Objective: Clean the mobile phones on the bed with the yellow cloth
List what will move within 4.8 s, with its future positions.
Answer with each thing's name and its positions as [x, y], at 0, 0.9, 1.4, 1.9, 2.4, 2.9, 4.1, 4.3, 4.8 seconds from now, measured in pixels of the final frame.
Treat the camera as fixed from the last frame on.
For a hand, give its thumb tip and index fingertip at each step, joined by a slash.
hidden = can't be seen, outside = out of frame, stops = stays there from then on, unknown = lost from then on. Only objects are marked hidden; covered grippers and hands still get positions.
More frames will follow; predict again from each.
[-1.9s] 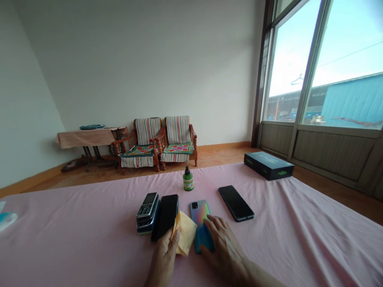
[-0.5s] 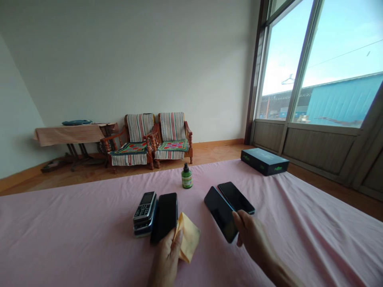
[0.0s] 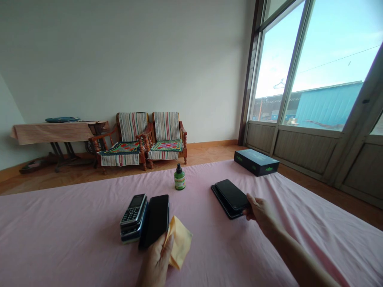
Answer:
yellow cloth: [179, 242] [181, 244] [181, 244] [181, 244] [182, 244] [172, 235] [138, 224] [143, 224] [157, 225]
smartphone with iridescent blue back: [232, 195] [230, 198] [226, 198] [226, 198] [225, 196] [224, 197] [230, 198] stops
black smartphone: [155, 221] [155, 221] [155, 221] [155, 221] [155, 221] [155, 221] [170, 215] [189, 215] [190, 234]
left hand: [175, 235]/[177, 227] [177, 236]/[178, 231] [178, 237]/[180, 231] [179, 237]/[180, 231] [177, 237]/[179, 232] [166, 233]/[170, 229] [131, 226]/[137, 229] [135, 226]/[141, 225] [152, 228]/[156, 232]
right hand: [246, 194]/[243, 205] [233, 203]/[243, 191] [229, 208]/[236, 191] [229, 208]/[236, 192] [226, 204]/[235, 190] [226, 202]/[228, 189] [185, 231]/[175, 221] [204, 231]/[192, 222] [205, 260]/[201, 267]

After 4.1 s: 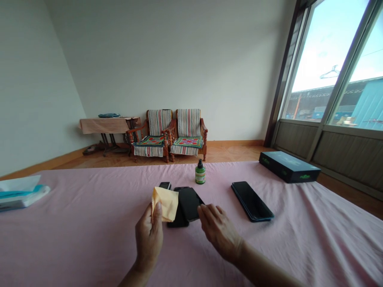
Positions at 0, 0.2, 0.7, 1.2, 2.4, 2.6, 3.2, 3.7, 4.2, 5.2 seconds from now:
yellow cloth: [166, 204] [170, 205] [180, 209] [209, 234] [206, 223] [207, 223] [210, 219] [208, 217] [207, 225] [202, 204]
black smartphone: [191, 203] [209, 207] [210, 224] [211, 218] [214, 221] [214, 222] [214, 223] [214, 223] [214, 223] [212, 221]
left hand: [162, 205]/[165, 208] [164, 206]/[168, 206] [177, 211]/[179, 215] [206, 245]/[217, 241] [201, 230]/[211, 229] [204, 227]/[213, 223] [199, 227]/[212, 223] [203, 222]/[212, 224] [199, 230]/[213, 216] [198, 206]/[204, 203]
right hand: [204, 220]/[196, 210] [223, 224]/[212, 213] [223, 250]/[219, 255] [229, 247]/[224, 258] [230, 251]/[224, 257] [231, 252]/[223, 256] [232, 251]/[223, 255] [231, 251]/[221, 254] [232, 251]/[222, 254] [226, 247]/[221, 252]

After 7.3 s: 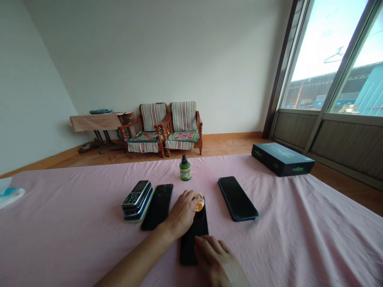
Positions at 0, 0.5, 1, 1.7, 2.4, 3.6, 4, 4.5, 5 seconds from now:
yellow cloth: [199, 203] [193, 200] [195, 199] [196, 211] [192, 232] [191, 226] [189, 223] [193, 215] [197, 233]
black smartphone: [195, 228] [192, 224] [192, 224] [192, 224] [190, 222] [188, 226] [188, 226] [191, 225] [191, 225]
left hand: [194, 205]/[203, 203] [188, 202]/[197, 202] [191, 199]/[198, 199] [194, 211]/[204, 211] [191, 236]/[204, 227] [170, 219]/[176, 215] [173, 231]/[181, 226] [191, 262]/[190, 228] [192, 259]/[189, 227]
right hand: [202, 254]/[192, 245] [200, 247]/[192, 248] [202, 246]/[189, 243] [200, 248]/[192, 248] [206, 251]/[197, 248] [201, 230]/[194, 235] [190, 234]/[189, 229] [197, 219]/[192, 223] [201, 234]/[195, 243]

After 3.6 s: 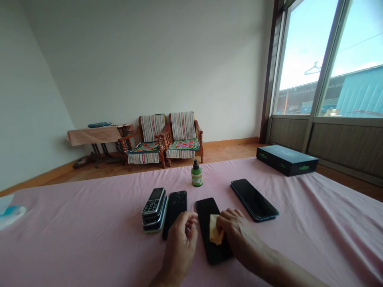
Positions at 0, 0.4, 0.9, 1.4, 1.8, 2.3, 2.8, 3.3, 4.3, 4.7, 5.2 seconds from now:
yellow cloth: [215, 229] [213, 226] [215, 218] [223, 235] [214, 214] [215, 242] [212, 249] [200, 211] [216, 262] [222, 259] [232, 255]
left hand: [194, 223]/[199, 219] [198, 236]/[206, 229] [223, 266]/[215, 231] [222, 264]/[214, 230] [218, 268]/[214, 230] [217, 266]/[202, 205] [216, 265]/[199, 202] [217, 266]/[199, 199] [217, 272]/[205, 208] [214, 273]/[206, 209] [220, 273]/[211, 221]
right hand: [226, 233]/[220, 238] [216, 237]/[214, 232] [220, 221]/[215, 226] [228, 236]/[223, 247] [220, 215]/[213, 222] [220, 240]/[215, 252] [218, 247]/[210, 258] [203, 208]/[197, 215] [222, 257]/[220, 274] [229, 257]/[224, 273] [241, 246]/[229, 261]

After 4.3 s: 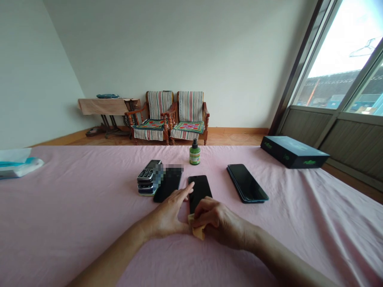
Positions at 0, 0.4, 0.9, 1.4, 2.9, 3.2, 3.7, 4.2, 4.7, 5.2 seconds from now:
yellow cloth: [196, 227] [203, 226] [212, 224] [202, 182] [201, 178] [195, 174] [192, 198] [213, 202] [218, 197] [210, 174]
black smartphone: [200, 199] [200, 200] [201, 200] [202, 200] [202, 202] [202, 201] [201, 203] [202, 200] [200, 199] [192, 191]
left hand: [196, 235]/[195, 183] [194, 235]/[196, 185] [199, 236]/[199, 195] [204, 233]/[200, 199] [203, 233]/[201, 206] [204, 233]/[201, 206] [200, 231]/[195, 191] [202, 235]/[198, 196] [203, 226]/[203, 196] [190, 212]/[196, 183]
right hand: [202, 225]/[198, 237] [209, 226]/[202, 236] [222, 219]/[209, 229] [209, 183]/[202, 189] [206, 177]/[199, 182] [201, 174]/[192, 176] [198, 194]/[187, 201] [218, 209]/[208, 214] [210, 191]/[207, 197] [210, 175]/[204, 174]

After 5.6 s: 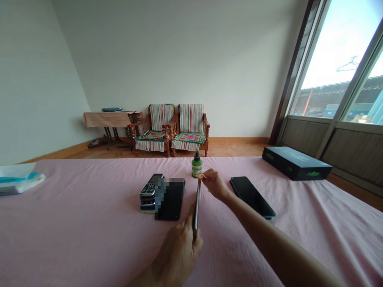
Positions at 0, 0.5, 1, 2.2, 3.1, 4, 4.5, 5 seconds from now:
yellow cloth: [202, 176] [200, 189] [196, 201] [194, 195] [196, 182] [195, 235] [207, 218] [198, 221]
black smartphone: [196, 208] [197, 212] [198, 204] [194, 205] [193, 206] [196, 208] [192, 207] [196, 217]
left hand: [195, 231]/[202, 203] [200, 231]/[204, 206] [194, 234]/[209, 219] [195, 231]/[202, 220] [194, 231]/[201, 220] [196, 232]/[195, 210] [185, 223]/[193, 210] [192, 228]/[196, 229]
right hand: [202, 178]/[198, 183] [204, 190]/[193, 186] [205, 206]/[190, 200] [202, 199]/[189, 199] [199, 184]/[191, 186] [203, 241]/[187, 244] [212, 225]/[198, 217] [208, 226]/[191, 214]

